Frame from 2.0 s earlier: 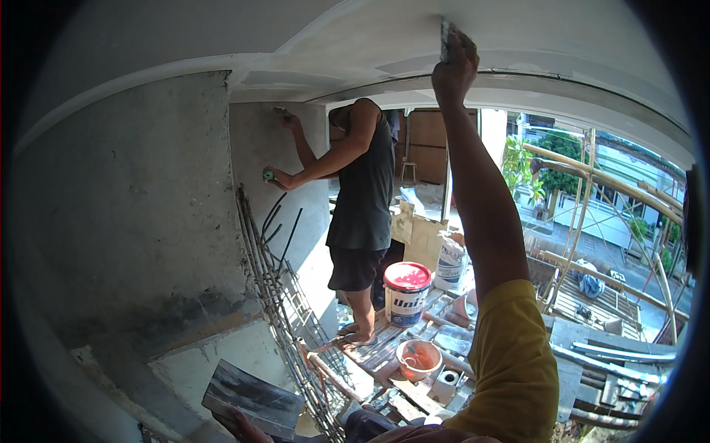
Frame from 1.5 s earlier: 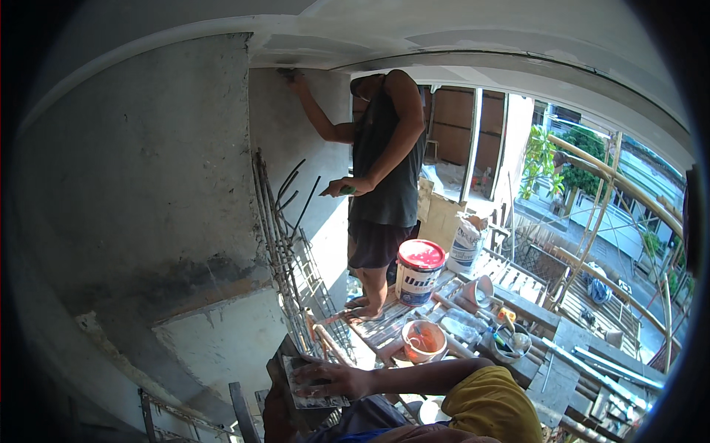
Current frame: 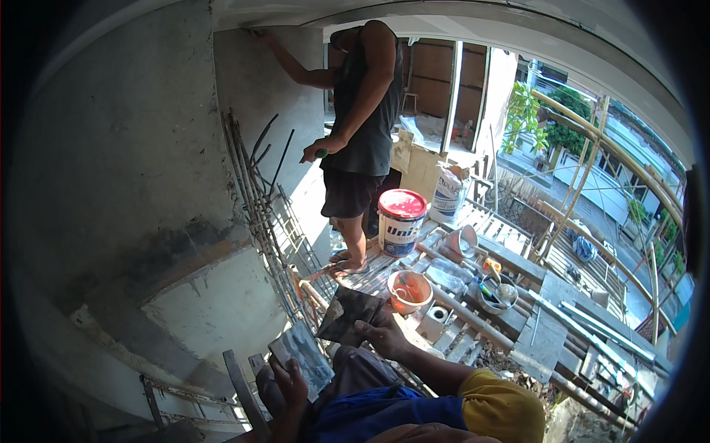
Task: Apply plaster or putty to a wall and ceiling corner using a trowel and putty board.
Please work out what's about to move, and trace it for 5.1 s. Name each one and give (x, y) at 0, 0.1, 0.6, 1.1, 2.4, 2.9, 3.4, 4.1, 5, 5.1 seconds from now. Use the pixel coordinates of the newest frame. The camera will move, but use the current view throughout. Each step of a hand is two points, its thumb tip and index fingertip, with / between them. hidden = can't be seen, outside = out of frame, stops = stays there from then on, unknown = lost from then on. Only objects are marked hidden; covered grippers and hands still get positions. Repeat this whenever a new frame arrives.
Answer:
large rectangular metal putty board: (302, 360) (310, 361) (308, 344) (320, 358) (292, 376) (282, 370) (277, 365) (286, 379) (344, 324) (347, 304)
small metal putty scraper: (349, 317) (335, 337) (351, 327) (367, 310) (321, 319) (312, 357) (320, 353) (310, 334) (376, 302) (380, 283)
left hand: (301, 364)/(291, 354) (287, 357)/(288, 349) (310, 365)/(295, 357) (305, 354)/(298, 346) (288, 379)/(279, 374) (266, 373)/(276, 371) (259, 375)/(246, 372) (295, 387)/(287, 377) (323, 312)/(322, 308) (330, 300)/(324, 294)
right hand: (356, 329)/(346, 324) (345, 347)/(331, 337) (359, 319)/(354, 320) (372, 320)/(362, 312) (329, 323)/(315, 318) (328, 362)/(312, 345) (321, 335)/(318, 344) (322, 327)/(309, 327) (373, 296)/(364, 299) (387, 280)/(378, 280)

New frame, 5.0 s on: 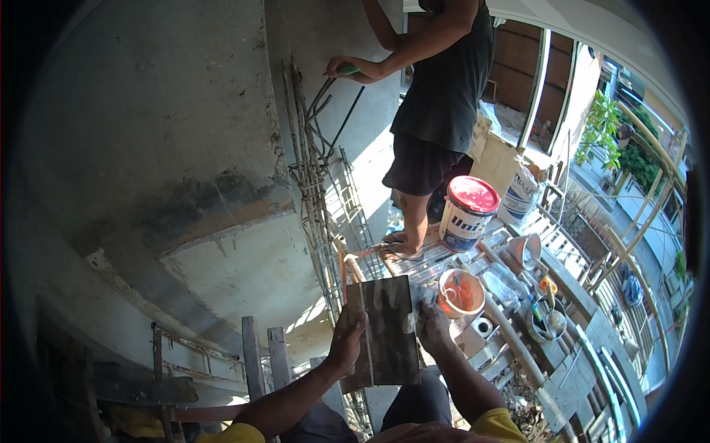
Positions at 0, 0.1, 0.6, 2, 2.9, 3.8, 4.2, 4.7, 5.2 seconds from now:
large rectangular metal putty board: (379, 332) (391, 310) (486, 328) (466, 340) (439, 359) (408, 398) (360, 374) (315, 393) (330, 383)
small metal putty scraper: (424, 310) (435, 287) (537, 338) (538, 345) (501, 433) (499, 402) (485, 418) outside hidden
small round tub of white putty: (451, 383) (451, 383) (451, 383) (451, 383) (451, 383) (445, 378) (413, 358) (397, 392) (420, 403)
left hand: (358, 314)/(358, 306) (371, 302)/(365, 290) (474, 343)/(493, 341) (462, 321)/(478, 325) (442, 330)/(438, 333) (422, 382)/(422, 386) (379, 352)/(381, 359) (346, 367)/(344, 379) (373, 371)/(366, 380)
right hand: (423, 302)/(412, 302) (444, 286)/(433, 283) (516, 323)/(509, 313) (524, 357)/(528, 341) (506, 431)/(502, 434) (500, 410)/(492, 407) (488, 423)/(476, 428) outside unknown

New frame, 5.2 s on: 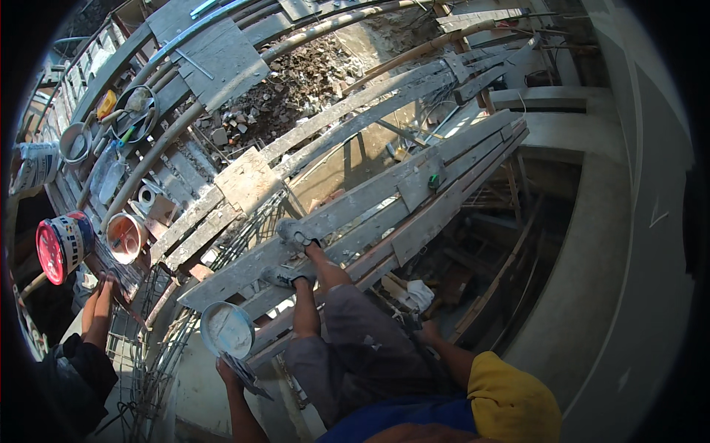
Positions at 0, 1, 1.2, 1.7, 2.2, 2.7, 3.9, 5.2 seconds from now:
large rectangular metal putty board: (244, 375) (341, 295) (344, 262) (380, 239) (432, 185) (485, 142) (550, 106) (531, 67)
small metal putty scraper: (412, 322) (475, 286) (473, 287) (467, 288) (484, 255) (511, 226) (544, 123) (533, 50)
small round tub of white putty: (227, 330) (369, 224) (383, 192) (418, 170) (457, 134) (498, 110) (553, 90) (524, 47)
left hand: (222, 352)/(228, 349) (320, 262)/(324, 263) (336, 226)/(336, 228) (371, 206)/(369, 208) (422, 160)/(418, 164) (472, 123)/(471, 127) (540, 96)/(537, 97) (520, 57)/(516, 56)
right hand: (412, 330)/(420, 328) (474, 291)/(478, 293) (477, 294)/(480, 296) (468, 292)/(470, 295) (485, 257)/(484, 261) (512, 222)/(512, 228) (547, 122)/(545, 125) (537, 51)/(535, 54)

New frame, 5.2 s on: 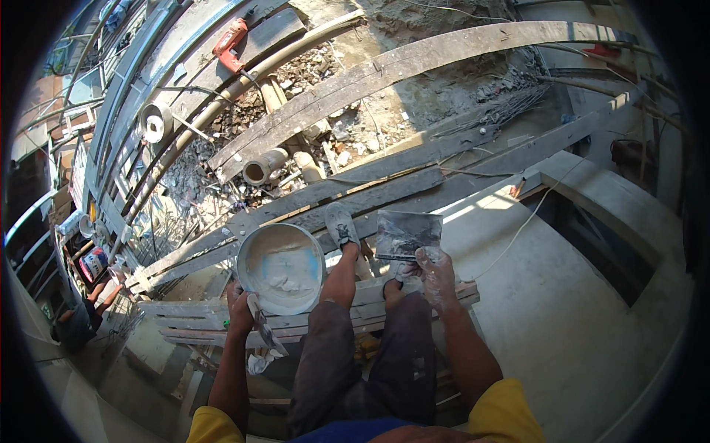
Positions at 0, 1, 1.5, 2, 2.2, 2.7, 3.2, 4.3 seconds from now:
large rectangular metal putty board: (265, 326) (378, 188) (355, 139) (341, 137) (343, 131) (356, 134) (355, 131) (358, 127)
small metal putty scraper: (407, 244) (476, 112) (373, 69) (365, 83) (372, 91) (374, 72) (375, 101) (406, 131)
small round tub of white putty: (281, 269) (355, 124) (333, 97) (401, 112) stops
left hand: (255, 294)/(254, 286) (347, 165)/(351, 172) (327, 125)/(332, 127) (315, 119)/(337, 115) (315, 121)/(339, 109) (325, 125)/(333, 116) (325, 123)/(323, 118) (342, 111)/(301, 117)
right hand: (424, 250)/(417, 252) (487, 117)/(489, 127) (382, 76)/(384, 76) (379, 93)/(378, 89) (389, 97)/(389, 96) (384, 88)/(386, 80) (382, 107)/(383, 99) (393, 132)/(364, 116)

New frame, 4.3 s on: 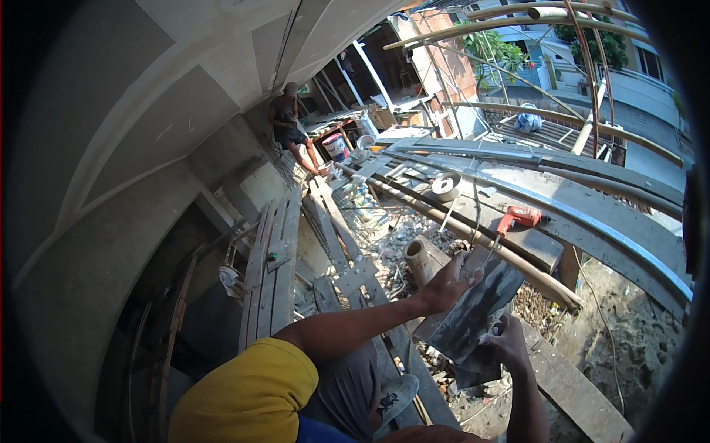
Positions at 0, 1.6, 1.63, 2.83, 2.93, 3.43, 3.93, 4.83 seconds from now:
large rectangular metal putty board: (472, 303) (498, 296) (503, 301) (472, 303) (470, 303) (473, 304) (511, 299) (479, 315)
small metal putty scraper: (479, 360) (494, 320) (497, 322) (534, 296) (517, 306) (524, 294) (519, 321) (510, 324)
left hand: (481, 271)/(468, 252) (478, 301)/(484, 284) (483, 311)/(493, 295) (469, 264)/(489, 276) (468, 266)/(488, 278) (471, 262)/(488, 273) (483, 321)/(500, 307) (478, 277)/(494, 288)
right hand: (475, 340)/(484, 315) (525, 312)/(504, 307) (525, 310)/(503, 304) (525, 316)/(532, 304) (509, 326)/(515, 321) (523, 312)/(519, 300) (528, 306)/(519, 293) (513, 327)/(513, 318)

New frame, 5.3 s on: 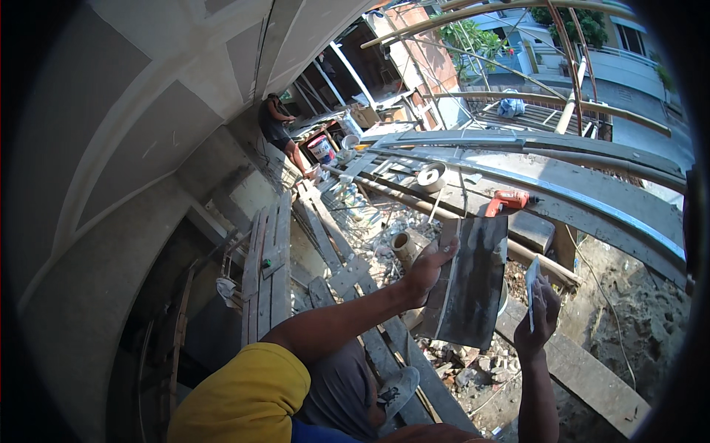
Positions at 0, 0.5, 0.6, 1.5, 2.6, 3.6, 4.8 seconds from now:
large rectangular metal putty board: (464, 281) (478, 255) (488, 274) (439, 279) (450, 292) (426, 266) (433, 263)
small metal putty scraper: (532, 290) (519, 299) (505, 300) (547, 347) (575, 378) hidden hidden
left hand: (456, 242)/(469, 241) (466, 267)/(459, 239) (474, 293)/(478, 266) (442, 271)/(433, 245) (468, 264)/(454, 270) (433, 242)/(420, 244) (439, 240)/(428, 245)
right hand: (532, 298)/(530, 283) (534, 297)/(530, 286) (523, 292)/(512, 283) (554, 353)/(553, 337) (579, 385)/(582, 368) unknown

